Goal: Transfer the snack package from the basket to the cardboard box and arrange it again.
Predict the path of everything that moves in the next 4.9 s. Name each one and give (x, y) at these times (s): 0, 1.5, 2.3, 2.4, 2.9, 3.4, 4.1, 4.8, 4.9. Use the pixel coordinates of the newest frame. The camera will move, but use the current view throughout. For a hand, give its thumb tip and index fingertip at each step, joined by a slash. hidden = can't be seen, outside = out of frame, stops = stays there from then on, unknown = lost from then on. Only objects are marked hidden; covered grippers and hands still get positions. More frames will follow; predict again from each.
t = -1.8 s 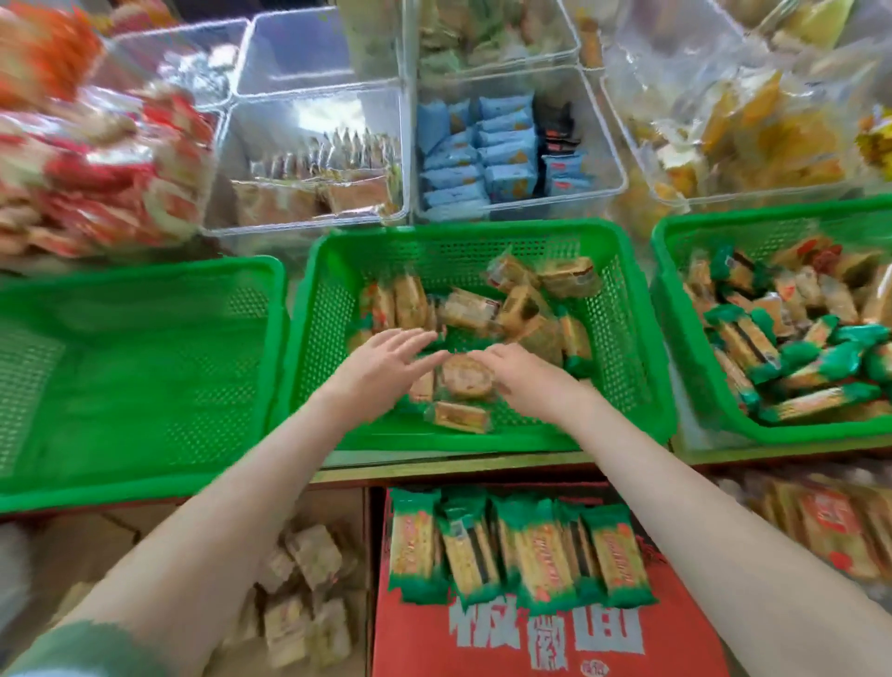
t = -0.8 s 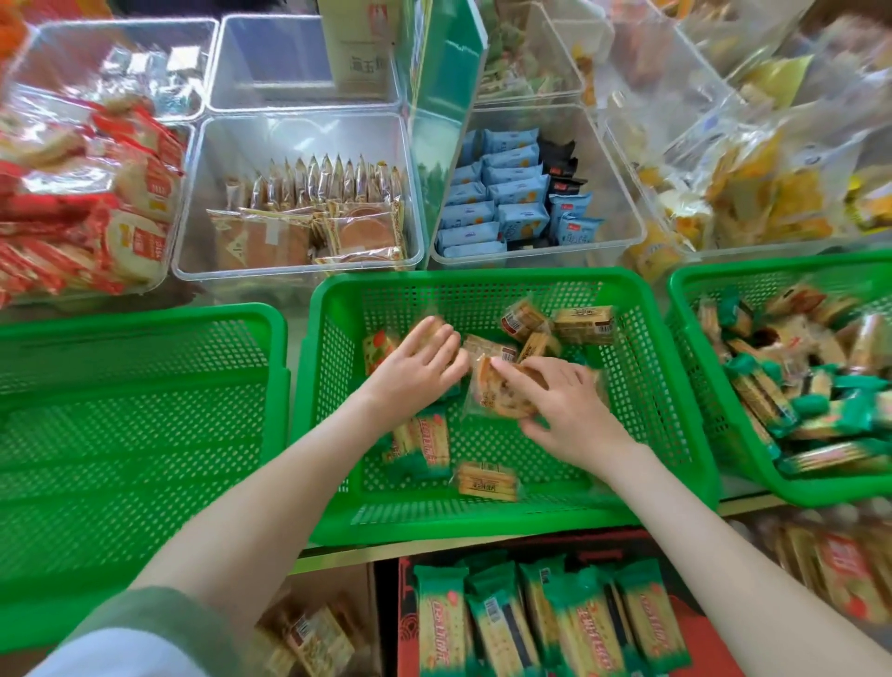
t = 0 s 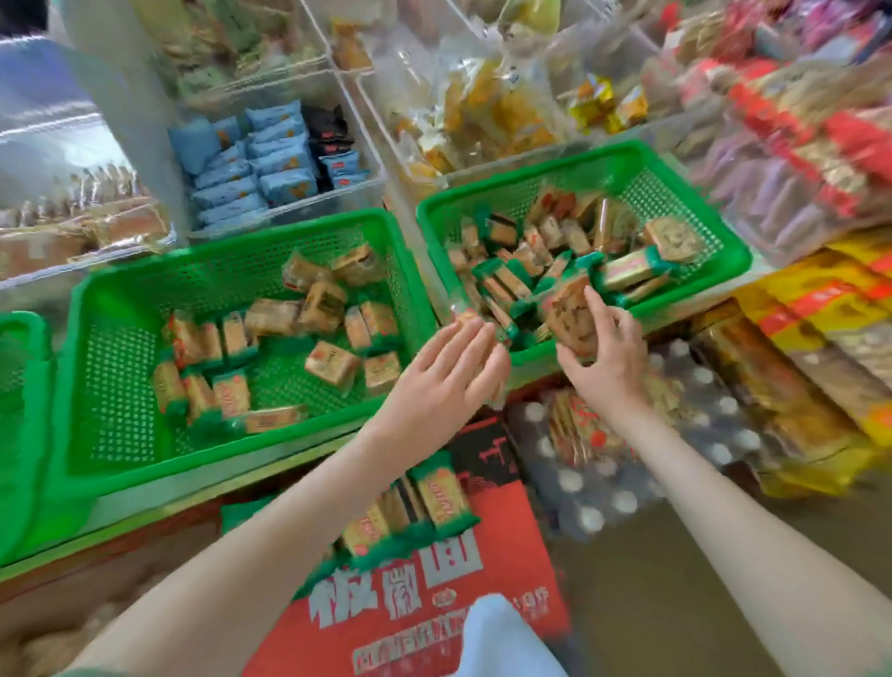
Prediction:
clear round-cracker packet with red label: (571, 314) (712, 350) (714, 371) (715, 374) hidden hidden hidden hidden hidden
clear large cracker packet: (478, 339) (675, 378) (637, 410) (637, 410) (637, 410) hidden hidden hidden hidden
small clear-wrapped biscuit pack: (272, 419) (272, 419) (272, 419) (272, 419) (272, 419) (293, 401) (265, 371) outside outside
small clear-wrapped biscuit pack: (332, 364) (332, 364) (332, 364) (332, 364) (332, 364) (318, 363) (303, 341) (29, 604) outside
left hand: (479, 364)/(491, 342) (685, 427)/(699, 379) (648, 388)/(615, 341) (603, 388)/(586, 342) (244, 412)/(262, 385) (266, 397)/(312, 381) (245, 408)/(264, 361) outside outside
right hand: (558, 348)/(586, 292) (685, 362)/(696, 334) (644, 337)/(637, 298) (599, 336)/(591, 295) (311, 373)/(291, 321) (329, 380)/(297, 344) (306, 363)/(283, 313) (52, 637)/outside outside

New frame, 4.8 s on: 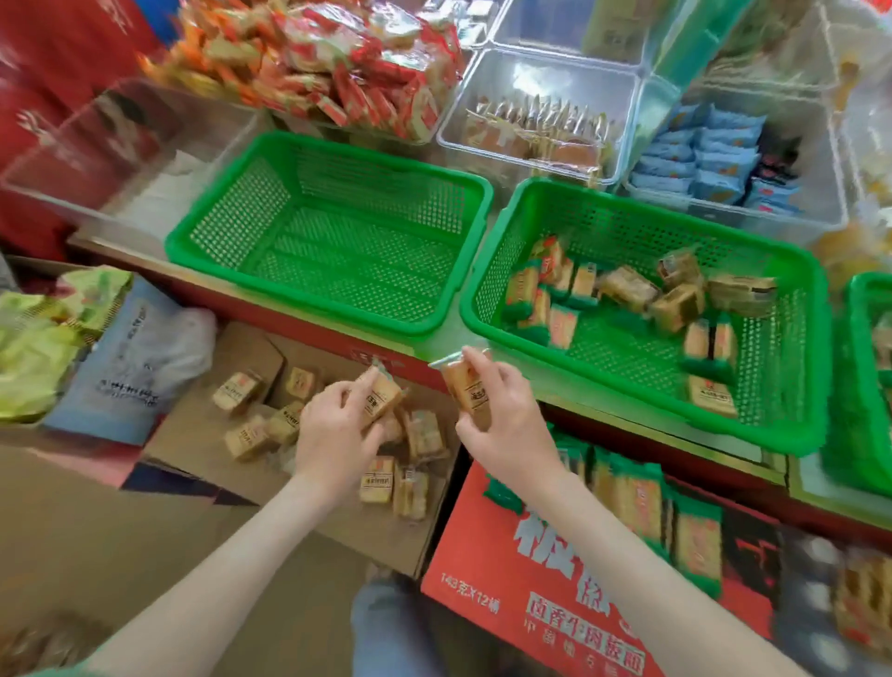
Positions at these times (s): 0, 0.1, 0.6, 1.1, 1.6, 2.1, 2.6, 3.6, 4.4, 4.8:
small clear-wrapped biscuit pack: (379, 395) (325, 406) (269, 384) (264, 391) stops
small clear-wrapped biscuit pack: (467, 382) (400, 408) (326, 381) (324, 374) hidden hidden hidden hidden hidden hidden
small clear-wrapped biscuit pack: (629, 288) (629, 288) (629, 288) (629, 288) (629, 288) (629, 288) (629, 288) (608, 275) (294, 395) (296, 411)
small clear-wrapped biscuit pack: (677, 307) (677, 307) (677, 307) (677, 307) (677, 307) (677, 307) (670, 308) (664, 300) (334, 393) (324, 403)
left hand: (377, 432)/(370, 376) (325, 442)/(318, 390) (269, 406)/(266, 370) (303, 396)/(305, 360) (486, 345)/(495, 315) (583, 311)/(573, 263) (599, 304)/(594, 270) (585, 309)/(614, 260) (297, 425)/(287, 382) (307, 420)/(295, 384)
right hand: (458, 413)/(461, 348) (395, 431)/(393, 369) (328, 399)/(330, 350) (331, 395)/(329, 347) (509, 365)/(511, 328) (688, 364)/(714, 305) (658, 336)/(671, 285) (638, 320)/(661, 284) (317, 406)/(360, 373) (322, 415)/(353, 373)

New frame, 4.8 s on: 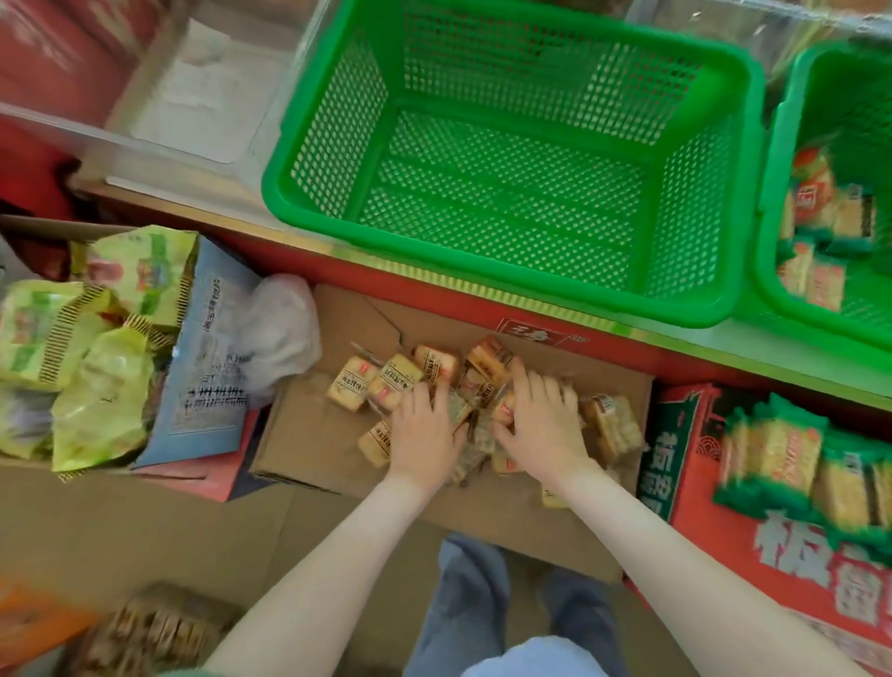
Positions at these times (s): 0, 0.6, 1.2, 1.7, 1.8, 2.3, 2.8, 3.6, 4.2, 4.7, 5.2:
small clear-wrapped biscuit pack: (507, 406) hidden hidden hidden hidden hidden hidden (548, 421) (548, 421) (548, 421) hidden
green-ended cracker packet: (773, 222) (773, 222) hidden hidden hidden (763, 232) (761, 231) outside (665, 518) (672, 535) (672, 535)
green-ended cracker packet: (787, 268) (787, 268) hidden hidden hidden hidden (825, 323) outside (806, 578) (798, 565) (798, 565)
left hand: (466, 419)/(438, 372) (565, 417)/(573, 359) outside (858, 244)/(815, 204) (869, 234)/(828, 232) (814, 258)/(849, 200) (783, 300)/(858, 209) outside (766, 590)/(748, 522) outside outside
right hand: (491, 415)/(519, 355) (574, 402)/(587, 349) outside outside outside (891, 265)/outside (876, 331)/(800, 297) outside (804, 593)/(833, 552) outside outside

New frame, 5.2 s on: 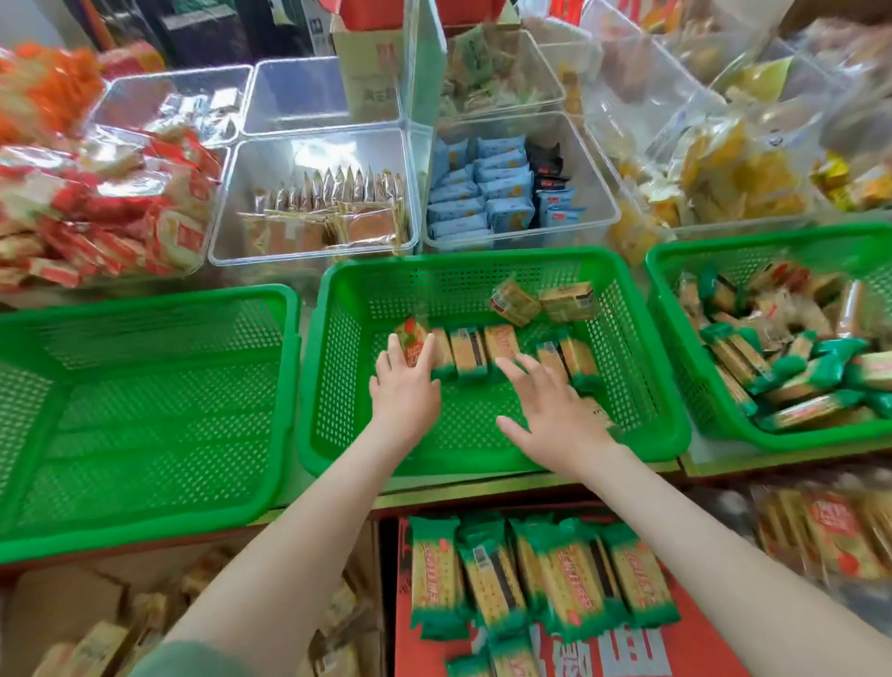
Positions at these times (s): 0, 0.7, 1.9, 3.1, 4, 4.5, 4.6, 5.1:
clear cracker packet with red label: (411, 339) (470, 376) outside outside stops
small clear-wrapped biscuit pack: (596, 413) (596, 413) (596, 413) (596, 413) (523, 407) (436, 494) (416, 514) (299, 632)
left hand: (436, 377)/(426, 331) (454, 400)/(454, 357) outside (818, 481)/(827, 433) (413, 429)/(429, 380) (431, 487)/(422, 436) (404, 542)/(394, 488) outside
right hand: (498, 411)/(498, 354) (483, 398)/(460, 324) outside (846, 424)/(826, 372) (534, 422)/(506, 385) (507, 471)/(463, 423) (484, 518)/(436, 466) (298, 667)/(282, 590)

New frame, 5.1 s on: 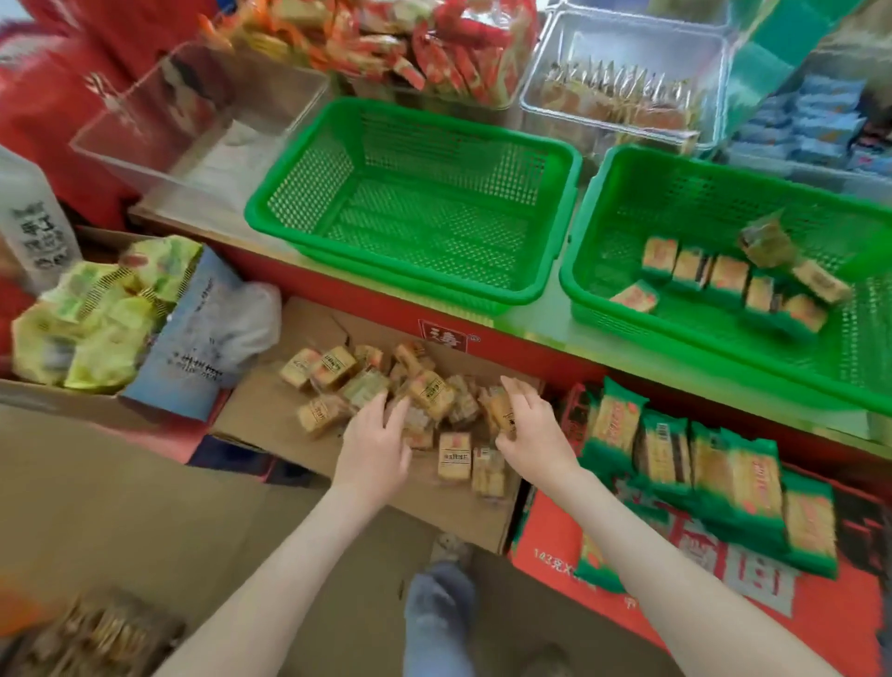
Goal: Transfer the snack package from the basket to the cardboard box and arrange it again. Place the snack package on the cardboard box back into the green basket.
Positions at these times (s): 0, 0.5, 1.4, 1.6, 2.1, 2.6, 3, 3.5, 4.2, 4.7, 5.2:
small clear-wrapped biscuit pack: (499, 409) (469, 394) stops
green-ended cracker packet: (636, 299) (636, 299) hidden hidden hidden (800, 315) (649, 509) (605, 522) (606, 510) stops
green-ended cracker packet: (803, 314) hidden hidden hidden hidden (877, 318) (821, 563) (700, 573) (707, 581) stops
green-ended cracker packet: (729, 278) (729, 278) (729, 278) (729, 278) (729, 278) (729, 278) (729, 278) (729, 278) (729, 278) (733, 272) (755, 287)
green-ended cracker packet with barcode: (762, 295) (762, 295) (762, 295) (762, 295) (762, 295) (762, 295) (762, 295) (762, 295) (762, 295) (756, 297) (795, 319)
left hand: (399, 456)/(397, 409) (400, 400)/(406, 359) (689, 296)/(693, 255) (644, 307)/(652, 274) (687, 300)/(698, 256) (790, 347)/(799, 272) (660, 522)/(644, 454) (617, 538)/(584, 478) (736, 291)/(752, 257) (731, 292)/(743, 258) (730, 304)/(768, 282)
right hand: (501, 426)/(503, 372) (452, 402)/(466, 357) (783, 323)/(825, 286) (779, 322)/(802, 286) (790, 322)/(777, 306) (871, 358)/(863, 351) (819, 601)/(854, 554) (697, 592)/(715, 554) (856, 336)/(877, 293) (741, 307)/(753, 280) (813, 351)/(800, 293)

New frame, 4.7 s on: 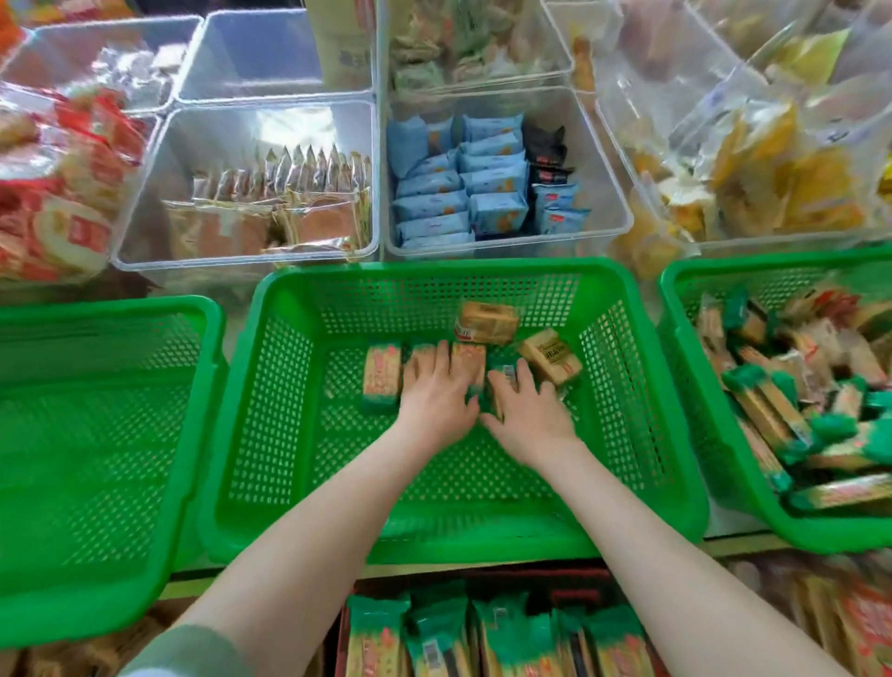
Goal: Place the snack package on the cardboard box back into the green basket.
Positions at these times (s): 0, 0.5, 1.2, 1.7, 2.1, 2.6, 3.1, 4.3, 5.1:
green-ended cracker packet: (470, 364) (491, 382) (447, 470) outside outside outside outside outside hidden
green-ended cracker packet with barcode: (503, 382) (543, 403) (571, 468) outside outside outside outside outside hidden
small clear-wrapped biscuit pack: (486, 322) (486, 322) (486, 322) (486, 322) (486, 322) (486, 322) (486, 322) (358, 578) outside
small clear-wrapped biscuit pack: (551, 357) (551, 357) (551, 357) (551, 357) (551, 357) (551, 357) (551, 357) (477, 559) outside
left hand: (474, 392)/(474, 345) (471, 415)/(502, 370) (467, 537)/(467, 453) outside outside outside (438, 392)/(465, 339) (368, 652)/(352, 537) outside
right hand: (485, 411)/(490, 368) (566, 444)/(532, 377) (568, 514)/(553, 435) outside outside outside (548, 391)/(580, 335) (469, 597)/(470, 503) outside

